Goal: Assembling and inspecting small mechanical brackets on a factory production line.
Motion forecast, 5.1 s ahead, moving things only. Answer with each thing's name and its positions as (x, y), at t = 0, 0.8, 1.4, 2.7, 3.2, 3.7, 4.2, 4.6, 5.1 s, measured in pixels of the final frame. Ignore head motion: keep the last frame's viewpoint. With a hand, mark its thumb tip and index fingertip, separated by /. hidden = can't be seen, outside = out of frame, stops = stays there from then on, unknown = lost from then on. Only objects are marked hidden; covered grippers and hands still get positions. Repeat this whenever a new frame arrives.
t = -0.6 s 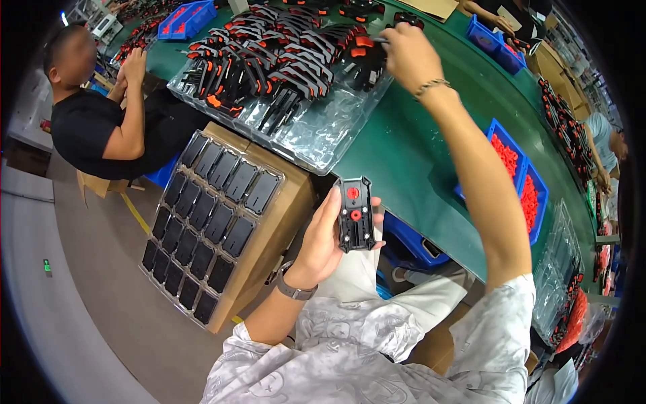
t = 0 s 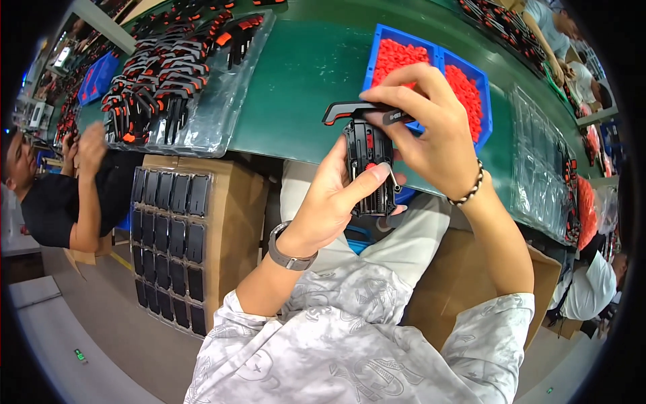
black bracket base with red gear: (370, 170) (376, 159) (374, 166) (384, 168) (375, 163) (373, 169) (383, 170) stops
black and orange T-shaped clamp arm: (363, 111) (367, 98) (366, 103) (376, 102) (363, 102) (363, 112) (375, 113) stops
dark metal tweezers: (396, 117) (496, 192) (455, 182) (473, 208) (470, 196) (427, 197) (444, 204) (440, 199) (446, 204)
left hand: (382, 163)/(382, 130) (395, 168)/(382, 118) (390, 175)/(381, 124) (404, 178)/(397, 127) (380, 161)/(382, 124) (372, 159)/(383, 137) (386, 158)/(397, 143) (382, 159)/(392, 143) (383, 163)/(395, 139)
right hand: (393, 112)/(375, 93) (487, 177)/(462, 182) (424, 188)/(419, 181) (450, 207)/(453, 203) (437, 196)/(439, 189) (398, 203)/(394, 201) (411, 205)/(412, 201) (408, 206)/(408, 201) (415, 205)/(413, 201)

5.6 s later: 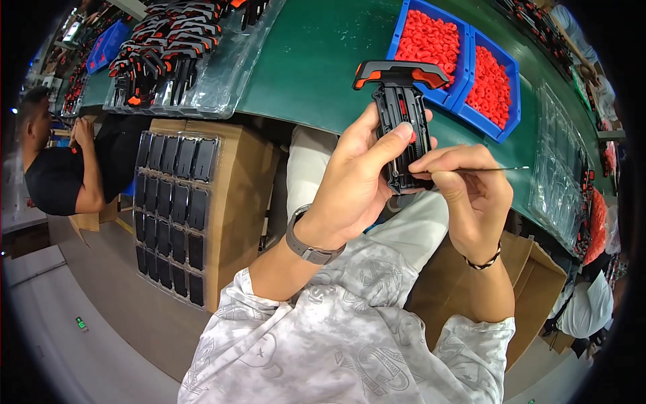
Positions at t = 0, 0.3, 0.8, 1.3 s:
black bracket base with red gear: (405, 139) (407, 141) (385, 137) (395, 144)
black and orange T-shaped clamp arm: (400, 75) (401, 78) (362, 77) (384, 87)
dark metal tweezers: (469, 171) (466, 198) (532, 176) hidden
left hand: (407, 127)/(416, 110) (406, 124)/(419, 110) (378, 124)/(388, 103) (406, 162)/(390, 108)
right hand: (430, 173)/(428, 168) (427, 186)/(427, 184) (522, 161)/(507, 163) (582, 227)/(582, 228)

